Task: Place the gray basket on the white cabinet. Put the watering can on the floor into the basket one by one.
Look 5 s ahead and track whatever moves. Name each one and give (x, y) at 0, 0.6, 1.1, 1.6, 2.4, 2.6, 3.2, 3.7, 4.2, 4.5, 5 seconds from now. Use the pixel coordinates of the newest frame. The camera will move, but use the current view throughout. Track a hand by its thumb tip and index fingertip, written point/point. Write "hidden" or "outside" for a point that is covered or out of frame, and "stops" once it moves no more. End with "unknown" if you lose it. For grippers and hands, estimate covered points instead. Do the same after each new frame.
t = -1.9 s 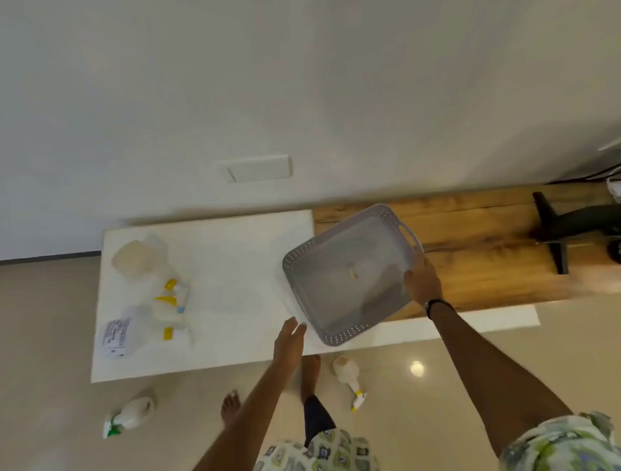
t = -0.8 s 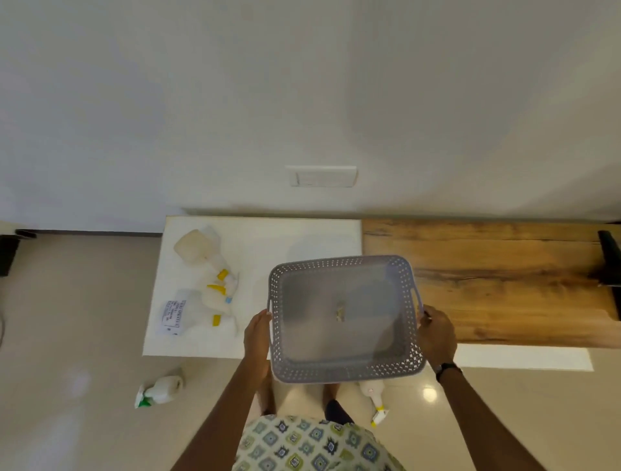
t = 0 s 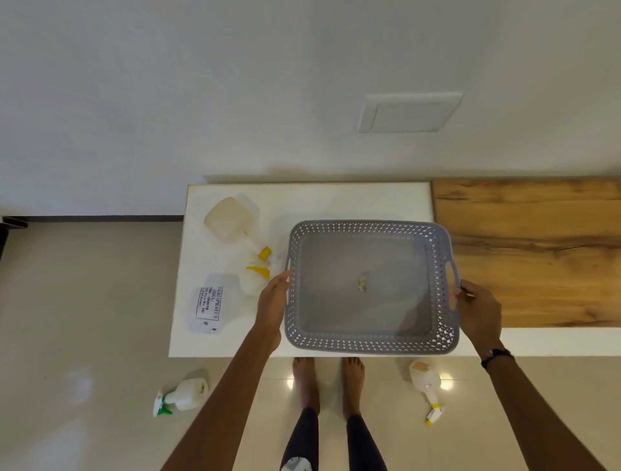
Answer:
gray plastic basket: (370, 286) (339, 278) (336, 278) (335, 280) (337, 279) (337, 279) (337, 279) (337, 279) (334, 262) (334, 250) (338, 251)
spray bottle with yellow trigger and blue nozzle: (237, 226) (237, 226) (237, 226) (237, 226) (214, 222) (193, 216) (323, 253) (388, 249) (388, 233) (387, 220) (389, 222)
left hand: (291, 281)/(295, 273) (261, 281)/(260, 269) (257, 277)/(256, 264) (257, 274)/(256, 263) (224, 248)/(240, 247) (221, 232)/(231, 223) (322, 253)/(322, 231) (374, 323)/(362, 295) (341, 335)/(353, 320) (343, 319)/(355, 305) (320, 312)/(318, 297)
right hand: (461, 290)/(455, 284) (429, 274)/(422, 268) (428, 278)/(420, 276) (427, 283)/(423, 276) (282, 279)/(277, 260) (289, 276)/(283, 258) (319, 255)/(333, 225) (382, 252)/(400, 240) (383, 238)/(396, 230) (382, 223)/(393, 218) (387, 275)/(397, 258)

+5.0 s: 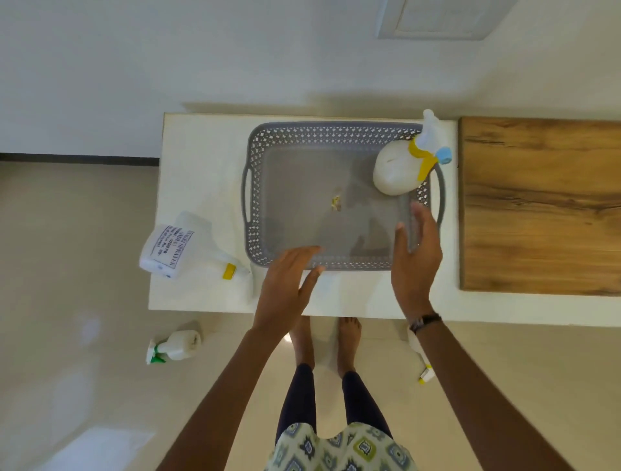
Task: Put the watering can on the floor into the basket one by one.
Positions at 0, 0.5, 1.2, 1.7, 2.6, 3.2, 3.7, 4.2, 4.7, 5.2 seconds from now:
white spray bottle with printed label and yellow collar: (182, 253) (184, 250) (243, 225) (338, 177) (342, 171) stops
spray bottle with yellow collar and yellow nozzle: (418, 345) (418, 345) (418, 345) (418, 345) (418, 345) (418, 345) (418, 345) (422, 343) (430, 376) (455, 339)
left hand: (319, 267)/(317, 249) (194, 282)/(218, 264) (254, 236)/(250, 202) (319, 216)/(314, 182) (334, 259)/(339, 239) (445, 393)/(449, 384) (422, 366)/(436, 347) (417, 360)/(429, 340) (453, 411)/(457, 389) (475, 367)/(473, 335)
right hand: (401, 227)/(416, 207) (253, 272)/(246, 256) (245, 252)/(259, 210) (333, 180)/(346, 166) (368, 245)/(377, 226) (472, 391)/(469, 376) (444, 379)/(450, 366) (428, 365)/(432, 354) (468, 431)/(471, 401) (546, 405)/(572, 370)

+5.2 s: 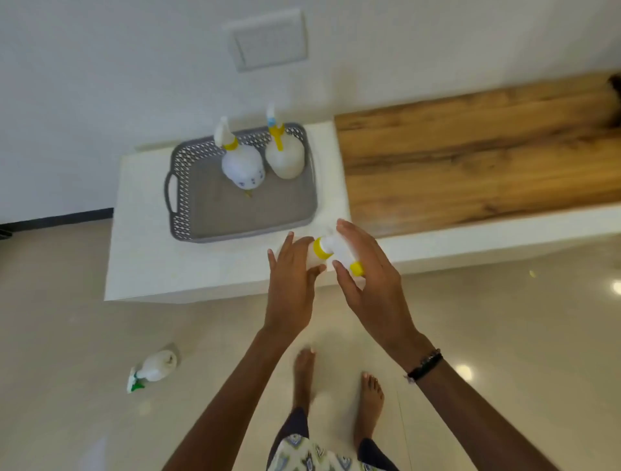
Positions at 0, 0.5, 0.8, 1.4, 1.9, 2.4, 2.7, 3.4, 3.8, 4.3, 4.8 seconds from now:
spray bottle with yellow collar and yellow nozzle: (315, 253) (211, 201) (210, 182) (209, 174) stops
left hand: (316, 260)/(312, 238) (205, 188)/(202, 174) (201, 172)/(201, 156) (199, 171)/(200, 163) (219, 266)/(218, 249) outside/(324, 465) outside outside outside outside outside
right hand: (340, 257)/(344, 224) (210, 207)/(217, 181) (205, 185)/(212, 164) (206, 180)/(210, 162) (230, 258)/(233, 242) outside/(349, 451) outside outside outside outside outside

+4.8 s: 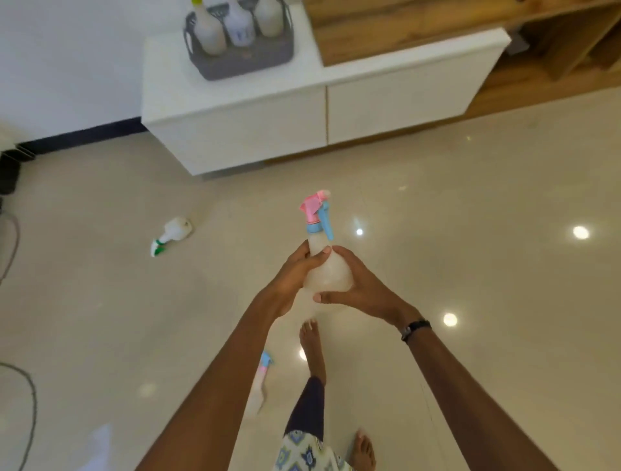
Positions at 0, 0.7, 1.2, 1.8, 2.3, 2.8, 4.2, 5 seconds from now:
spray bottle with pink head and blue trigger: (326, 265) (252, 73) (269, 13) (278, 34) stops
spray bottle with blue head and pink trigger: (257, 393) (257, 393) (257, 393) (257, 393) (257, 393) (257, 393) (253, 393) (222, 274)
left hand: (331, 248)/(333, 240) (251, 49)/(246, 41) outside (277, 23)/(270, 22) (260, 35)/(257, 29) (214, 146)/(217, 139) (263, 382)/(256, 376) (235, 268)/(234, 270)
right hand: (314, 298)/(322, 252) (245, 73)/(252, 53) (266, 3)/outside (274, 25)/(279, 18) (281, 31)/(285, 23) (233, 135)/(229, 133) (259, 378)/(262, 378) (215, 262)/(218, 261)

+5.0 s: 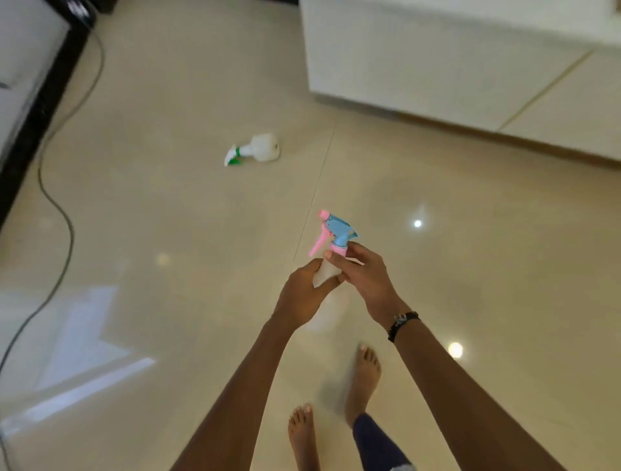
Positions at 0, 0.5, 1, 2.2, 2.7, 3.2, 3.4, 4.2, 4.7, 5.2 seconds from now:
spray bottle with blue head and pink trigger: (325, 272) (430, 36) outside outside outside stops
spray bottle with green trigger: (260, 149) (260, 149) (260, 149) (260, 149) (260, 149) (260, 149) (260, 149) (254, 144) (225, 21) outside
left hand: (343, 273)/(337, 270) (436, 37)/(431, 14) outside outside outside (255, 103)/(255, 103) (244, 133)/(244, 139) (251, 143)/(255, 148) (211, 10)/(224, 25) outside
right hand: (325, 254)/(325, 251) (424, 1)/outside outside outside outside (295, 86)/(290, 85) (274, 121)/(274, 116) (257, 153)/(256, 130) (214, 28)/(237, 1) outside

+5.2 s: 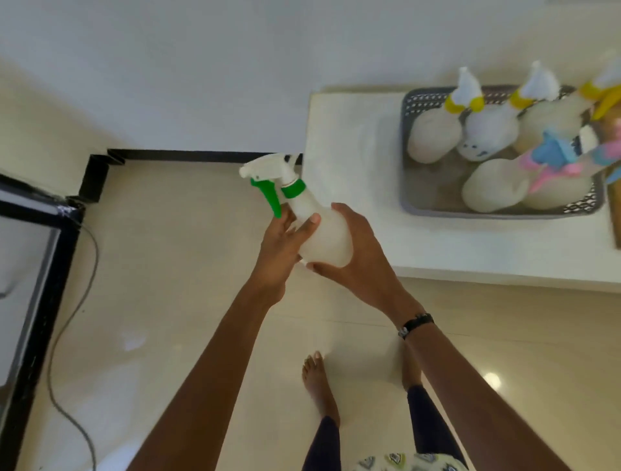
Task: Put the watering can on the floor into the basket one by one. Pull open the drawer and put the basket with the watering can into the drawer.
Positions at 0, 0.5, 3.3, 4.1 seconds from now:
gray plastic basket: (500, 155) (500, 155) (478, 202) (480, 206)
spray bottle with green trigger: (320, 228) (444, 173) (429, 223) (429, 223)
left hand: (317, 216)/(309, 197) (467, 166)/(442, 152) (398, 193)/(394, 191) (357, 258)/(364, 252)
right hand: (308, 267)/(334, 207) (443, 194)/(464, 150) (578, 203)/(564, 200) (507, 308)/(500, 301)

